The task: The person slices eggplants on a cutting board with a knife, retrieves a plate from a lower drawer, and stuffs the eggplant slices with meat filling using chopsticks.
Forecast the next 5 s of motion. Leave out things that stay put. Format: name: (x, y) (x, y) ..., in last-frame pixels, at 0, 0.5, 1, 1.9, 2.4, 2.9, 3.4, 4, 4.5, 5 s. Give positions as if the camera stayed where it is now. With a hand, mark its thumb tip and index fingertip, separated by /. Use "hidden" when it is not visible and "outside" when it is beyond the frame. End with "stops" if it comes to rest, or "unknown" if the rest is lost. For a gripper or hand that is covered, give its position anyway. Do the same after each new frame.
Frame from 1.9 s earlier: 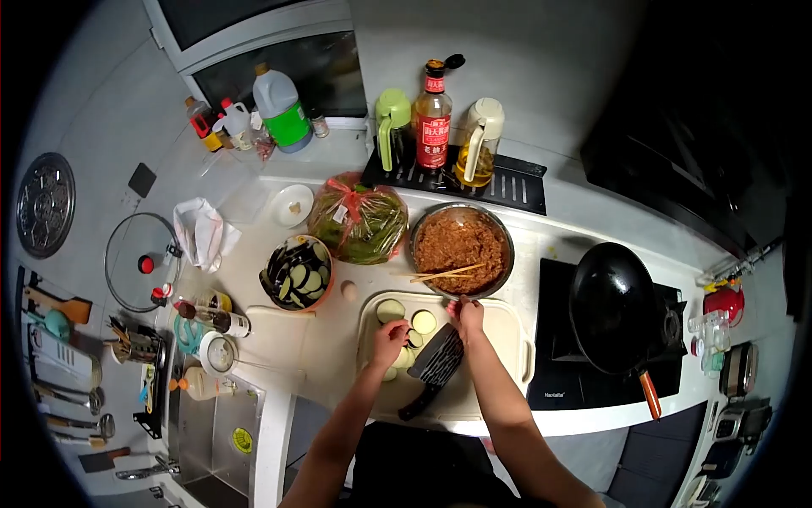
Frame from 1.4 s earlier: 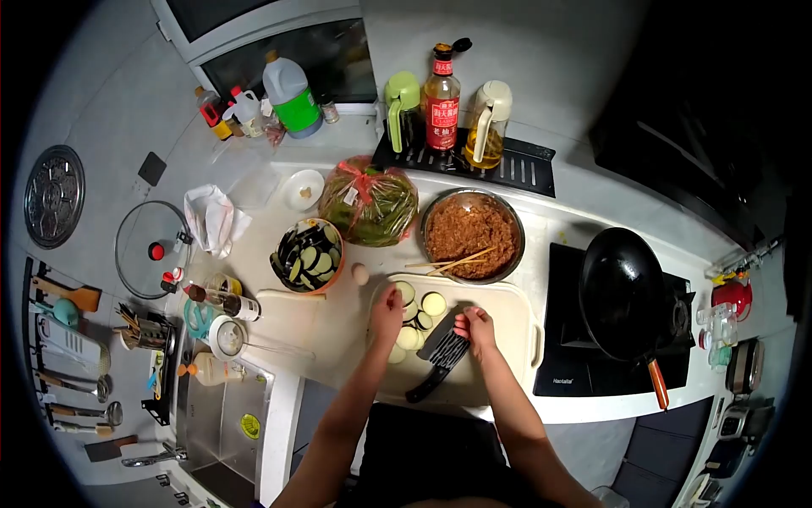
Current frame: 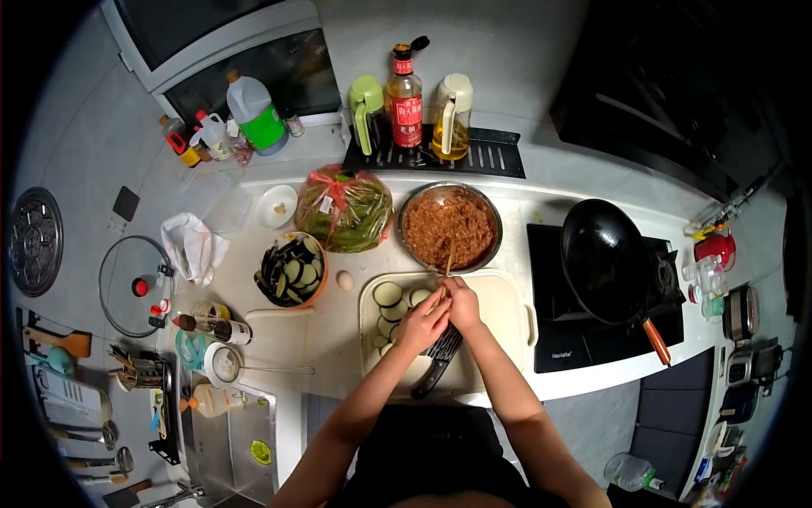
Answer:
black dish rack drawer: hidden hidden hidden (569, 368) (580, 395) (576, 407) stops
blue and white cartoon plate: hidden hidden hidden hidden hidden hidden (548, 401) (542, 402) (550, 415) (574, 454)
left hand: (445, 314)/(449, 299) (433, 324)/(439, 315) (541, 399)/(547, 399) (546, 438)/(552, 433) (558, 441)/(562, 437) (554, 450)/(557, 444) (542, 428)/(539, 425) (540, 415)/(534, 417) (548, 428)/(543, 433) (579, 480)/(579, 473)
right hand: (442, 294)/(442, 281) (464, 304)/(474, 276) (586, 396)/(584, 391) (598, 394)/(582, 391) (585, 423)/(578, 425) (583, 445)/(578, 448) (569, 431)/(566, 433) (570, 425)/(566, 427) (568, 431)/(563, 432) (583, 459)/(580, 446)

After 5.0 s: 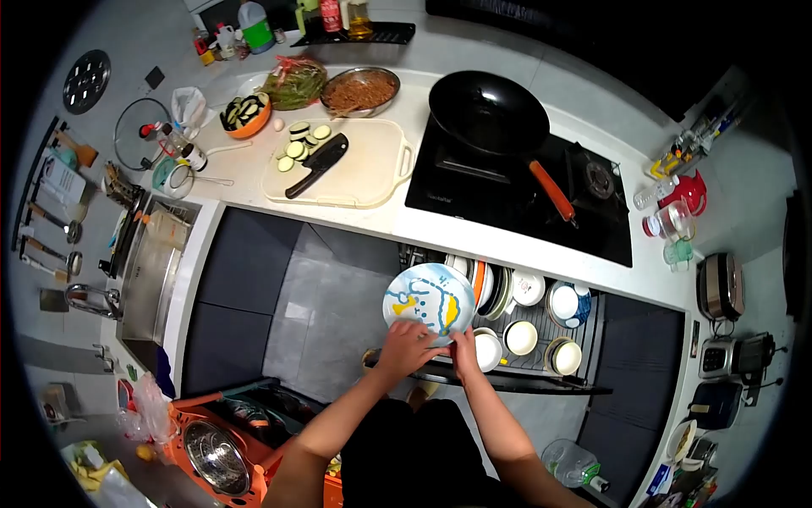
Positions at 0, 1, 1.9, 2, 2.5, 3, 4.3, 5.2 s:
blue and white cartoon plate: (429, 304) (339, 197) (382, 139) stops
left hand: (433, 348)/(432, 335) (300, 210)/(299, 205) (328, 110)/(329, 112) (331, 110)/(329, 112) (320, 116)/(319, 116) (300, 129)/(293, 125) (300, 119)/(300, 120) (303, 115)/(304, 119)
right hand: (452, 332)/(453, 317) (352, 216)/(358, 210) (383, 146)/(395, 144) (366, 142)/(377, 136) (334, 129)/(352, 110) (334, 133)/(341, 129) (319, 120)/(314, 126) (321, 124)/(332, 125)

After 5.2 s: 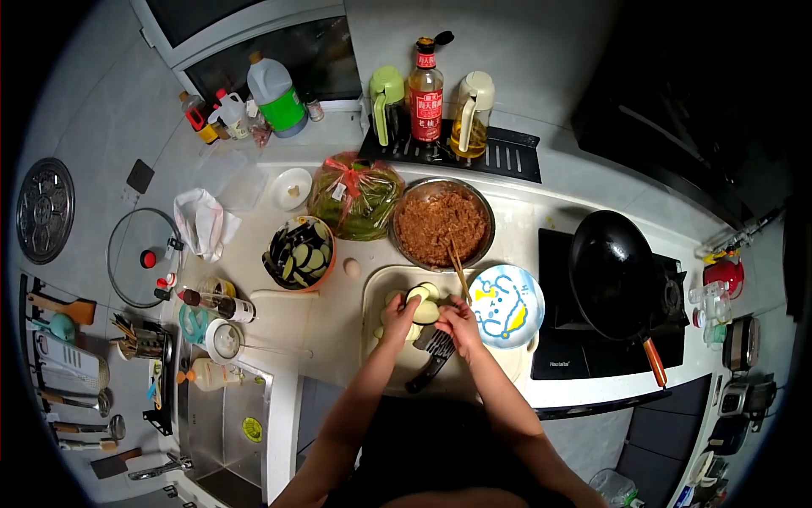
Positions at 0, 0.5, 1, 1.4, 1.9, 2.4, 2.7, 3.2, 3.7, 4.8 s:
pair of wooden chopsticks: (458, 272) (464, 245) (461, 253) (467, 262) (445, 288) (467, 296) (471, 301) (473, 301) (478, 300) (465, 267)
slit round eggplant slice: (422, 309) (409, 282) (390, 268) (382, 267) (419, 262) (411, 272) (409, 274) (405, 271) (412, 274) (395, 269)
left hand: (416, 296)/(415, 298) (401, 276)/(396, 284) (396, 265)/(390, 259) (380, 264)/(374, 257) (408, 258)/(413, 256) (398, 271)/(407, 266) (394, 272)/(407, 266) (387, 270)/(403, 263) (398, 273)/(411, 266) (379, 268)/(389, 262)
right hand: (444, 308)/(449, 297) (475, 247)/(474, 244) (470, 254)/(469, 256) (482, 258)/(475, 259) (455, 308)/(456, 302) (485, 302)/(485, 304) (492, 304)/(490, 305) (499, 305)/(489, 303) (506, 301)/(494, 302) (478, 258)/(467, 260)

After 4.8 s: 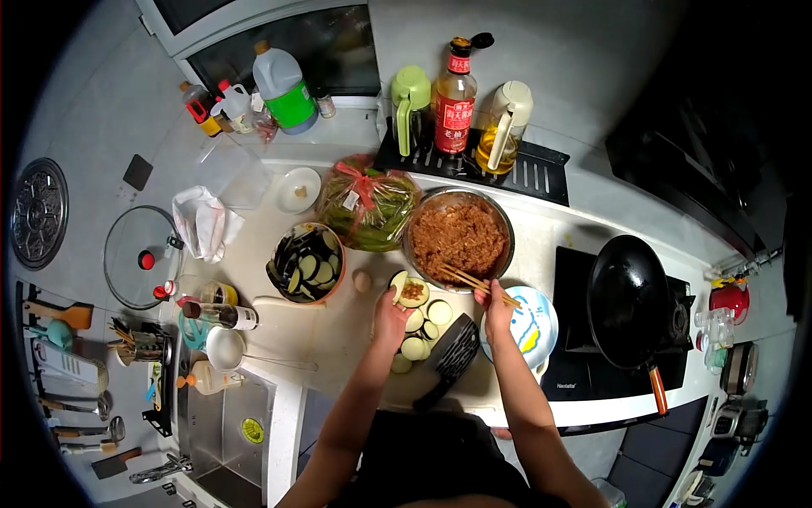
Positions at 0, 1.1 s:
pair of wooden chopsticks: (481, 286) (492, 298)
slit round eggplant slice: (410, 290) (438, 267)
left hand: (393, 289)/(403, 281) (421, 263)/(431, 257)
right hand: (496, 281)/(485, 281) (510, 299)/(498, 300)

